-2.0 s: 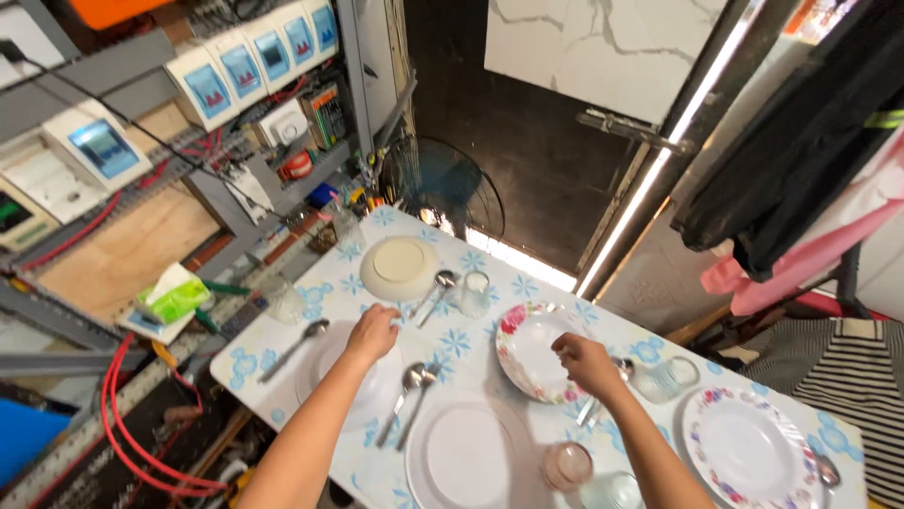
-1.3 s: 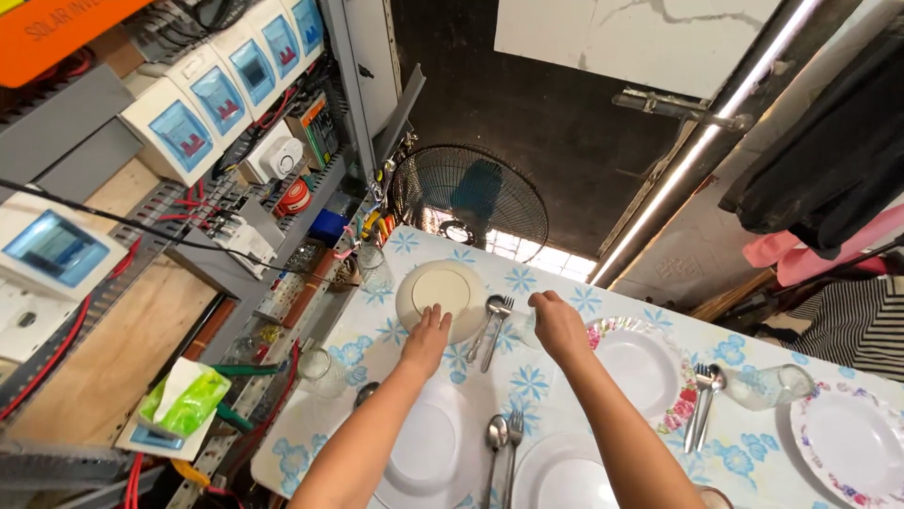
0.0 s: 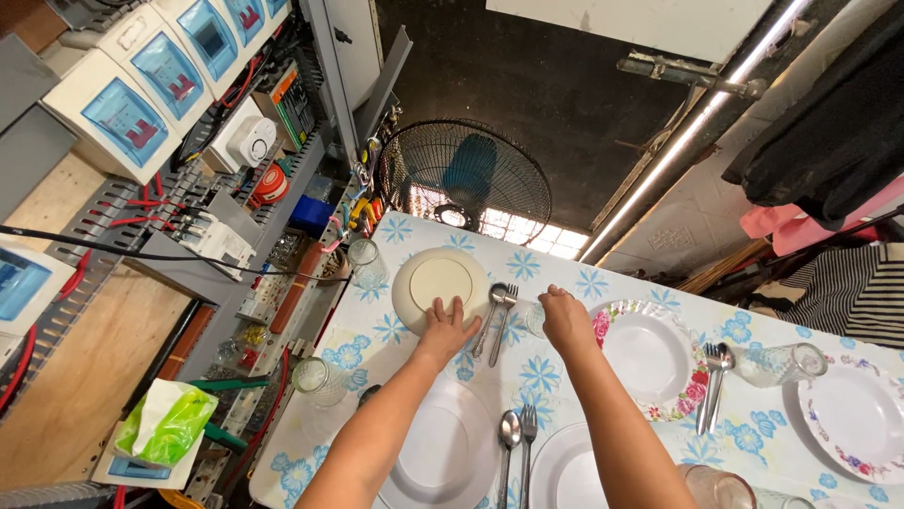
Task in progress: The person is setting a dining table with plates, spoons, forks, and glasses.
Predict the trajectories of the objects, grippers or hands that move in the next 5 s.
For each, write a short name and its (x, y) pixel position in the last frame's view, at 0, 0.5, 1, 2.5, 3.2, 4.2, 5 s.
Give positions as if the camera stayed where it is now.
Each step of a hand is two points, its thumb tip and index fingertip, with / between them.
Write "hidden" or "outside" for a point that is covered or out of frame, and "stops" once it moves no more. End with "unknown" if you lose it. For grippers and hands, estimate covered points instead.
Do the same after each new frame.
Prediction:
cream bowl with grey patterned rim: (441, 288) (433, 266) (435, 296) (436, 309) stops
left hand: (451, 336)/(477, 313) (433, 291)/(441, 261) (404, 318)/(397, 301) (495, 406)/(491, 391) (493, 508)/(494, 490) (463, 504)/(482, 470) (453, 467)/(463, 438)
right hand: (557, 315)/(542, 298) (557, 313)/(541, 299) (553, 311)/(539, 299) (681, 468)/(663, 455) outside outside outside

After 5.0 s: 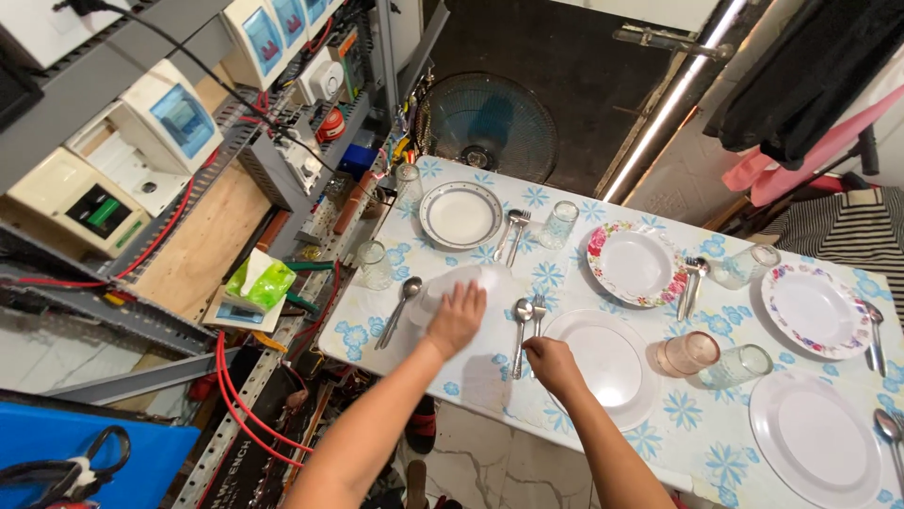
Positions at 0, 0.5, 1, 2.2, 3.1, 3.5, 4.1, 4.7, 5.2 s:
deep plate with purple floral rim: (455, 297) (444, 323) (450, 328) stops
flat plate with floral center: (603, 368) (603, 368) (603, 368) (603, 368) (603, 368) (603, 368) (592, 368) (644, 383) (658, 380)
pink glass: (686, 353) (686, 353) (686, 353) (686, 353) (699, 354) (693, 353) (548, 320) (525, 320) (514, 320)
greenish clear glass: (736, 366) (736, 366) (736, 366) (736, 366) (771, 382) (772, 384) (763, 378) stops
left hand: (473, 310)/(480, 287) (403, 318)/(400, 312) (410, 332)/(401, 334) (604, 407)/(612, 395) (720, 386)/(733, 336) (715, 369)/(714, 331) (563, 332)/(552, 293) (539, 328)/(525, 291) (527, 329)/(518, 291)
right hand: (527, 349)/(522, 346) (507, 353)/(509, 356) (491, 363)/(497, 363) (728, 402)/(767, 377) (761, 390)/(789, 359) (756, 376)/(785, 356) (602, 396)/(583, 375) (649, 405)/(631, 391) (548, 344)/(540, 331)

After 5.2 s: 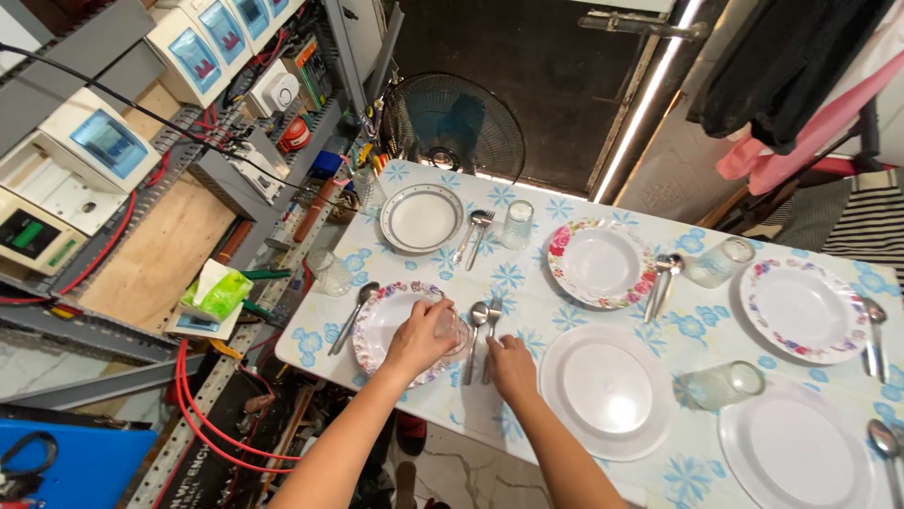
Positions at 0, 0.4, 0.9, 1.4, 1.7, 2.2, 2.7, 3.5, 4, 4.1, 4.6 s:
flat plate with floral center: (606, 390) (606, 390) (606, 390) (606, 390) (606, 390) (589, 396) (600, 388) (595, 407) (587, 404) (589, 405) (601, 412)
flat plate with floral center: (801, 448) (801, 448) (801, 448) (801, 448) (801, 448) (801, 448) (801, 448) (801, 448) (801, 448) (801, 448) (801, 466)
pink glass: (451, 332) (438, 321) (466, 325) (490, 335) (483, 336) (472, 338) stops
metal spoon: (475, 336) (477, 324) (500, 335) (520, 349) (508, 365) stops
metal fork: (492, 328) (493, 314) (514, 326) (535, 344) (528, 363) stops
left hand: (456, 342)/(449, 302) (443, 333)/(437, 295) (470, 336)/(466, 296) (498, 351)/(500, 314) (491, 351)/(497, 315) (558, 426)/(570, 396) (564, 413)/(565, 397) (539, 401)/(539, 358) (541, 403)/(546, 378) (547, 401)/(547, 379) (726, 415)/(758, 380)
right hand: (494, 354)/(488, 341) (464, 352)/(473, 324) (487, 364)/(500, 337) (508, 380)/(520, 353) (558, 380)/(560, 367) (648, 433)/(655, 431) (666, 409)/(669, 411) (612, 497)/(607, 475) outside/(748, 508) outside (753, 508)/(732, 485)

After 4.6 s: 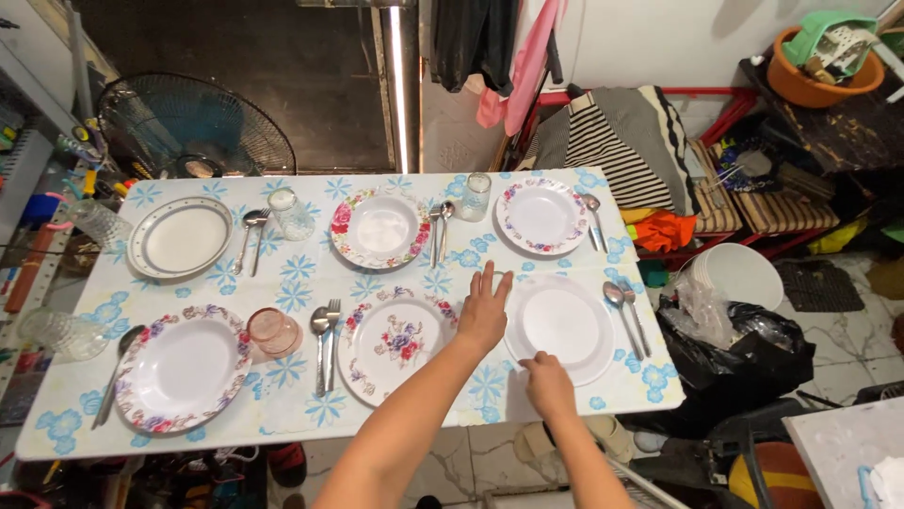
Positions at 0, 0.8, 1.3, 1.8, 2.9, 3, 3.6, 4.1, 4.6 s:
flat plate with floral center: (558, 327) (559, 329) (552, 358) (583, 354) (555, 324) (553, 322) (564, 320) stops
greenish clear glass: (493, 290) (472, 295) stops
left hand: (496, 310)/(507, 272) (487, 322)/(497, 281) (473, 322)/(482, 290) (473, 403)/(484, 378) (428, 381)/(438, 362) (392, 376)/(403, 356) (315, 424)/(322, 405) (310, 408)/(316, 403) (316, 420)/(311, 407)
right hand: (536, 374)/(521, 363) (525, 399)/(548, 347) (544, 417)/(539, 375) (606, 394)/(593, 367) (590, 366)/(599, 358) (550, 366)/(549, 362) (494, 373)/(517, 365) (491, 381)/(505, 382) (492, 383)/(514, 365)

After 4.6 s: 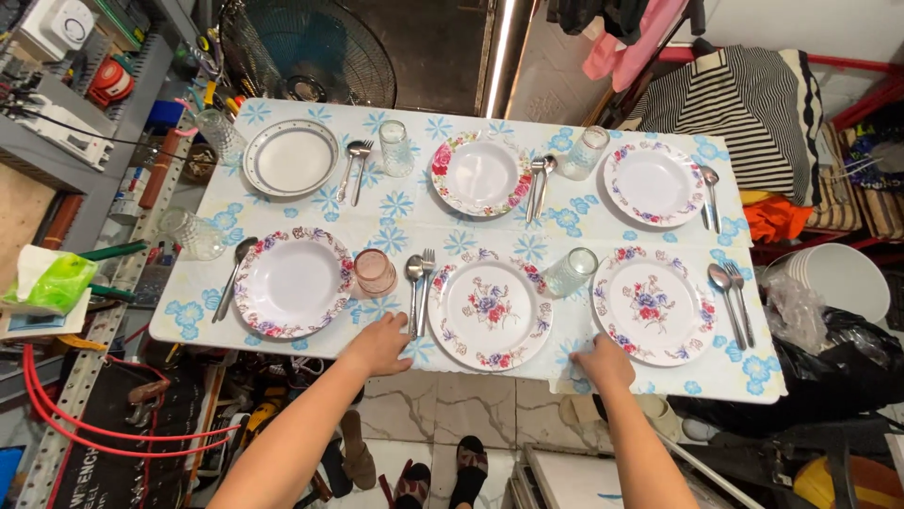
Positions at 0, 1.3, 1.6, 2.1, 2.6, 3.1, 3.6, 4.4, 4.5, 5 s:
bowl with pink rose rim: (480, 174) (480, 174) (480, 174) (480, 174) (480, 174) (473, 180) (478, 182) (514, 146) (519, 136) (520, 127)
left hand: (404, 362)/(401, 349) (419, 335)/(419, 319) (438, 277)/(437, 260) (413, 228)/(410, 202) (411, 227)/(408, 214) (426, 199)/(416, 191) (443, 181)/(440, 177) (453, 160)/(449, 152) (458, 158)/(455, 150) (457, 151)/(449, 141)
right hand: (572, 357)/(596, 344) (606, 278)/(594, 272) (593, 240)/(579, 236) (560, 226)/(551, 201) (548, 217)/(544, 218) (550, 195)/(544, 187) (520, 213)/(515, 206) (493, 140)/(504, 100) (472, 166)/(477, 126) (480, 188)/(482, 144)

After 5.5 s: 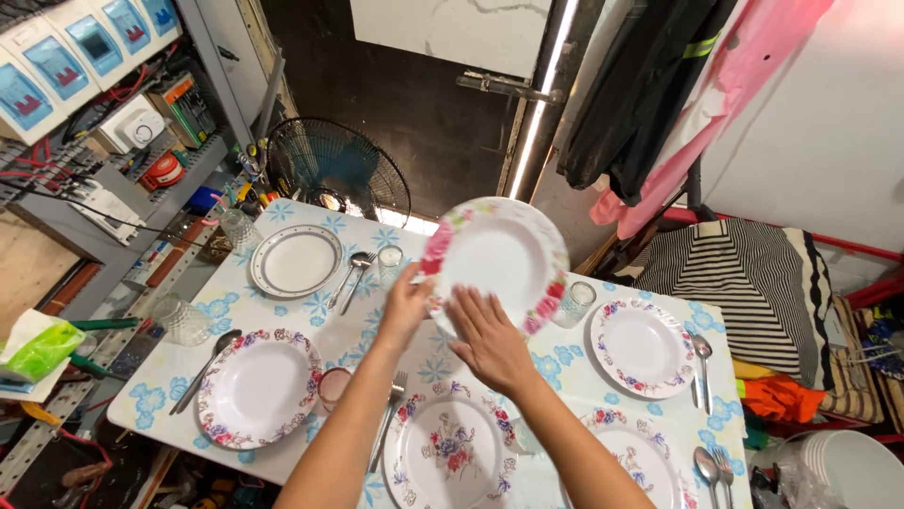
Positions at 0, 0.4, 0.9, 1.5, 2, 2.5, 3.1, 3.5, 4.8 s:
bowl with pink rose rim: (494, 267) (510, 300) (526, 284) (530, 282) (511, 255) (482, 269) (484, 273) (469, 255) (467, 275)
left hand: (435, 281)/(435, 268) (448, 293)/(447, 270) (463, 290)/(463, 270) (463, 275)/(461, 254) (435, 251)/(437, 245) (426, 250)/(439, 247) (435, 237)/(455, 239) (408, 226)/(427, 224) (414, 231)/(430, 232)
right hand: (453, 339)/(459, 294) (487, 276)/(491, 239) (484, 289)/(499, 255) (480, 283)/(493, 236) (547, 277)/(544, 258) (547, 266)/(566, 249) (442, 272)/(454, 235) (472, 273)/(493, 235) (468, 251)/(486, 218)

